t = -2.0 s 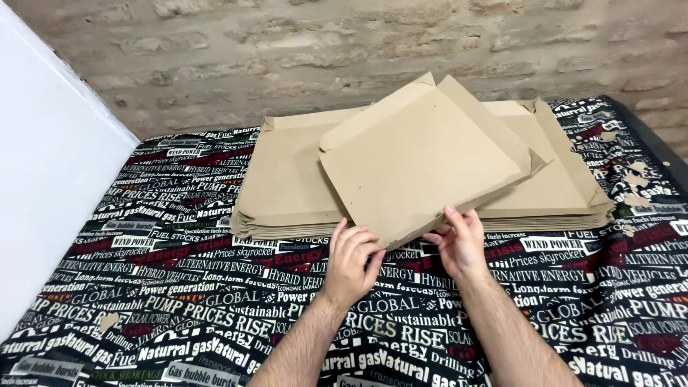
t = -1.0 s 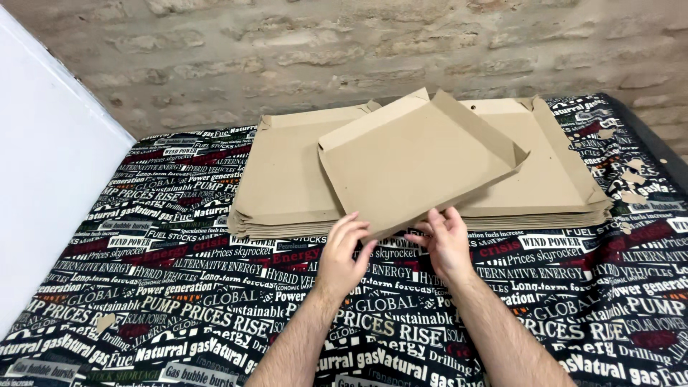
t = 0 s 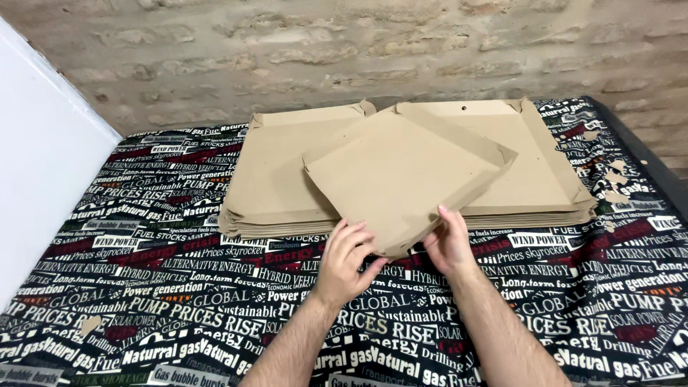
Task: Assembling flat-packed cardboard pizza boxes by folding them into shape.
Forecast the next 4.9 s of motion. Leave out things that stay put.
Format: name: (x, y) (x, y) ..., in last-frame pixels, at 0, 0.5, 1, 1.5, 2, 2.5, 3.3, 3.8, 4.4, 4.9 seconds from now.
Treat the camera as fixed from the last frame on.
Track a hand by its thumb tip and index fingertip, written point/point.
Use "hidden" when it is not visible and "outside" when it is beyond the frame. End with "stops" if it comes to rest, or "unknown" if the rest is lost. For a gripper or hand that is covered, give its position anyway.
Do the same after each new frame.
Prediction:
brown cardboard pizza box base: (403, 180) (409, 172) (417, 173) (396, 181) (399, 185) (373, 187) (401, 181) (424, 170) (416, 172) (417, 169)
left hand: (389, 259)/(378, 249) (377, 250)/(377, 248) (383, 251)/(372, 230) (308, 231)/(305, 228) (327, 220)/(293, 196) (307, 217)/(305, 210) (298, 215)/(310, 214) (370, 244)/(368, 241) stops
right hand: (442, 207)/(437, 200) (429, 211)/(429, 205) (430, 209)/(433, 199) (522, 194)/(471, 179) (469, 191)/(451, 190) (440, 205)/(426, 193) (478, 201)/(462, 195) (454, 202)/(452, 194) (448, 205)/(446, 199) (439, 208)/(439, 200)

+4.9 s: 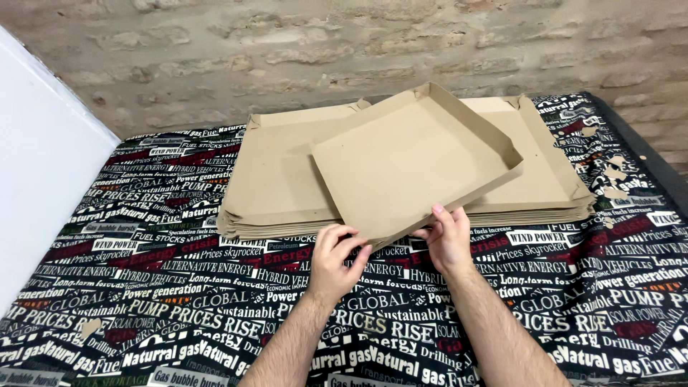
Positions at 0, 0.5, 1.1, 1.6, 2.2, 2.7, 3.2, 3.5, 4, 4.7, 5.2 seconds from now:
brown cardboard pizza box base: (413, 167) (384, 175) (347, 159) (298, 175) (270, 179) stops
brown cardboard pizza box lid with holes: (535, 163) (535, 163) (535, 163) (484, 158) (485, 174) (499, 181) (505, 180) (508, 183) (477, 155) (375, 205) (416, 174)
left hand: (370, 245)/(366, 240) (323, 219)/(327, 209) (314, 216)/(312, 209) (289, 217)/(303, 222) (377, 241)/(371, 232) (400, 222)/(397, 220) (418, 218)/(417, 216) (418, 225)/(410, 212) (365, 214)/(352, 207) (304, 229)/(298, 225) (340, 224)/(333, 203)
right hand: (437, 206)/(437, 198) (427, 214)/(420, 201) (407, 215)/(407, 200) (444, 212)/(448, 204) (455, 204)/(455, 203) (445, 208)/(445, 207) (434, 213)/(433, 211) (430, 215)/(434, 210) (451, 208)/(449, 215) (497, 191)/(474, 200) (486, 193)/(469, 185)

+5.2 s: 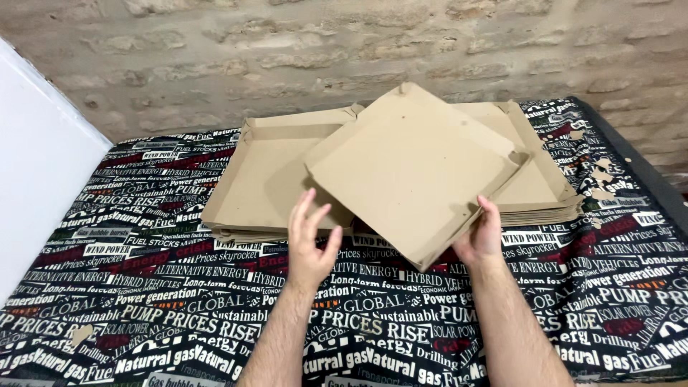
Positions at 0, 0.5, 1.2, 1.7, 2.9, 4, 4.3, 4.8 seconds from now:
brown cardboard pizza box lid with holes: (414, 174) (432, 161) (405, 174) (392, 206) (417, 170) (422, 170) (424, 165) (393, 167)
left hand: (338, 225)/(331, 205) (370, 236)/(350, 215) (322, 219)/(309, 201) (292, 216)/(297, 204) (380, 247)/(373, 247) (383, 250)/(379, 248) (359, 237)/(348, 230) (325, 226)/(319, 213)
right hand: (480, 194)/(464, 187) (466, 208)/(457, 200) (534, 213)/(460, 164) (486, 199)/(478, 203) (455, 208)/(458, 199) (451, 203)/(454, 197) (463, 205)/(465, 197) (518, 204)/(460, 180)

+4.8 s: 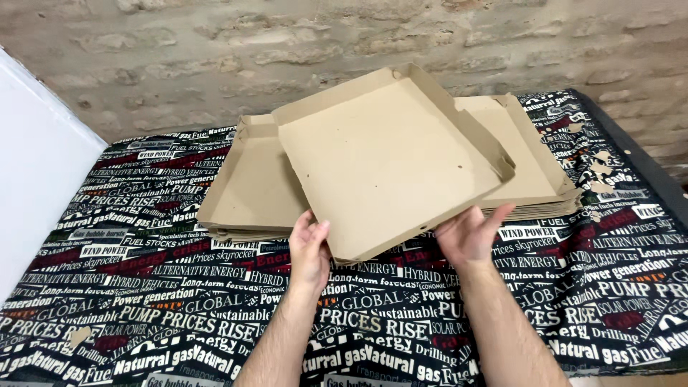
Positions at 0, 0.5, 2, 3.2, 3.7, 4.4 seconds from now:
brown cardboard pizza box base: (258, 183) (258, 183) (258, 183) (286, 184) (282, 202) (277, 211)
brown cardboard pizza box lid with holes: (387, 164) (396, 204) (429, 157) (467, 81) (385, 76) (265, 131)
left hand: (321, 224)/(314, 212) (295, 216)/(294, 209) (387, 249)/(389, 250) (247, 246)/(223, 248) (263, 267)/(235, 276) (246, 270)/(203, 253)
right hand: (513, 200)/(455, 176) (480, 204)/(473, 204) (463, 199)/(467, 191) (468, 127)/(487, 112) (405, 94)/(416, 78) (298, 156)/(289, 123)

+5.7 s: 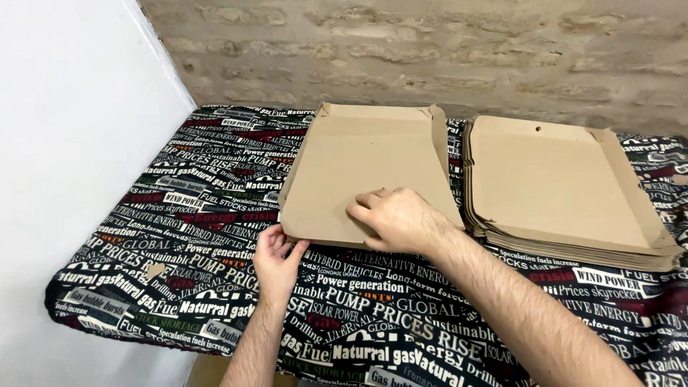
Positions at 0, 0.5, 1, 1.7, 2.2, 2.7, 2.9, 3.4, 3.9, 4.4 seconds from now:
brown cardboard pizza box lid with holes: (368, 181) (369, 185) (370, 186) (371, 189) (321, 163) (229, 138) (230, 134) (232, 134) (239, 131) (239, 131)
left hand: (307, 241)/(283, 226) (305, 246)/(296, 223) (306, 248)/(291, 221) (292, 232)/(272, 225) (304, 215)/(289, 214) (214, 163)/(200, 174) (214, 159)/(200, 173) (211, 168)/(207, 170) (348, 188)/(344, 173) (383, 203)/(382, 204)
right hand: (369, 237)/(355, 212) (418, 211)/(421, 194) (448, 251)/(450, 237) (440, 229)/(446, 237) (427, 236)/(411, 231) (424, 257)/(411, 268) (419, 269)/(408, 276) (416, 273)/(408, 274) (402, 276)/(400, 277) (396, 274)/(396, 275)

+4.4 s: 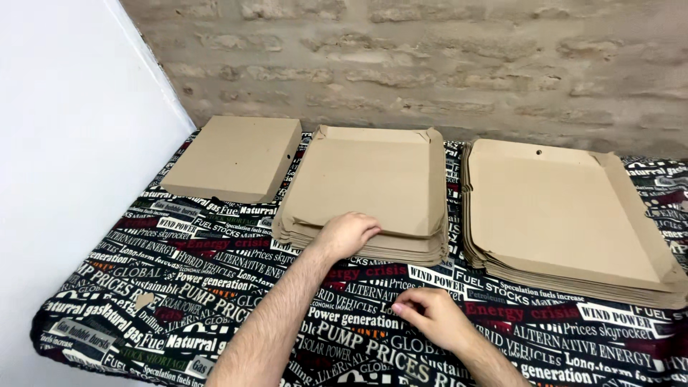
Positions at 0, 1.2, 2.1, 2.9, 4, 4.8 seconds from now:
brown cardboard pizza box base: (368, 181) (461, 212) (463, 217) (444, 203) (488, 191) (476, 201)
left hand: (380, 231)/(379, 232) (426, 285)/(419, 273) (372, 245)/(365, 243) (371, 230)/(360, 215) (432, 289)/(426, 263) (430, 275)/(432, 273)
right hand: (393, 308)/(393, 307) (510, 243)/(496, 239) (596, 247)/(531, 227) (465, 258)/(466, 249) (519, 245)/(520, 240) (490, 247)/(496, 241)

